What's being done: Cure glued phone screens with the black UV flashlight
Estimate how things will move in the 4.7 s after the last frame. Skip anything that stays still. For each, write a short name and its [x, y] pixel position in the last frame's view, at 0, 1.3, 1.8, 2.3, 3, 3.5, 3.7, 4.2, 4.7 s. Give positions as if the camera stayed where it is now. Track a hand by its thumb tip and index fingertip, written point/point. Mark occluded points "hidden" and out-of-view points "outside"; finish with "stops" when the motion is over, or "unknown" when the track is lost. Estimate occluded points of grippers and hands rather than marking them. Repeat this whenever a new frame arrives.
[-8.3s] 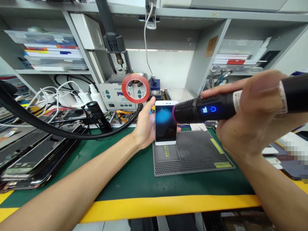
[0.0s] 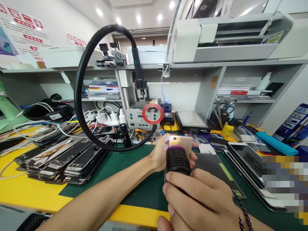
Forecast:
gold smartphone with white front: [180, 149] [175, 157] stops
black UV flashlight with purple rim and white label: hidden hidden hidden hidden [214, 124] [218, 119] [219, 122] [215, 123] [218, 122]
left hand: [176, 135]/[198, 146] [177, 138]/[196, 149] [174, 135]/[195, 149] [176, 136]/[193, 149] [174, 135]/[189, 144] stops

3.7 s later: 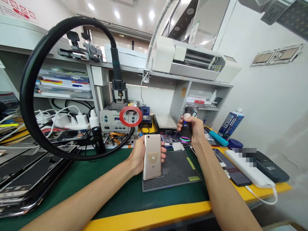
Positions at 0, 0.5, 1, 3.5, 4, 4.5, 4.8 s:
gold smartphone with white front: [153, 157] [152, 156] [152, 156] hidden [145, 154] [149, 158] [149, 158]
black UV flashlight with purple rim and white label: [187, 124] [184, 125] [186, 124] [154, 121] stops
small black flashlight with strap: [98, 141] [98, 141] [98, 141] [101, 126] [179, 130] [178, 135] [160, 115]
right hand: [185, 119]/[183, 117] [179, 123]/[184, 116] [182, 122]/[188, 118] [91, 121]/[101, 120] [190, 112]/[181, 120] [176, 118]/[176, 124] [151, 116]/[160, 115]

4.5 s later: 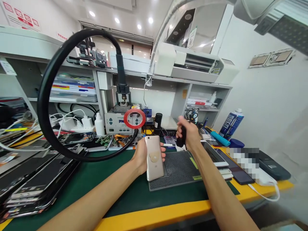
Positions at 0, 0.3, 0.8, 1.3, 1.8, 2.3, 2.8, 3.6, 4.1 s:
gold smartphone with white front: [154, 158] [154, 158] [154, 158] [152, 156] [152, 155] [151, 155] [151, 155] [151, 151] [150, 152]
small black flashlight with strap: [181, 135] [162, 116] [165, 118] [169, 125] [168, 129] [170, 134] stops
left hand: [153, 139]/[163, 144] [152, 139]/[162, 144] [150, 139]/[161, 143] [150, 138]/[159, 142] [149, 138]/[159, 141] stops
right hand: [180, 119]/[179, 125] [155, 117]/[163, 117] [157, 119]/[158, 115] [157, 128]/[160, 121] [160, 132]/[160, 126] [161, 133]/[160, 128] [159, 133]/[160, 129] [161, 125]/[164, 125] [162, 126]/[164, 125]

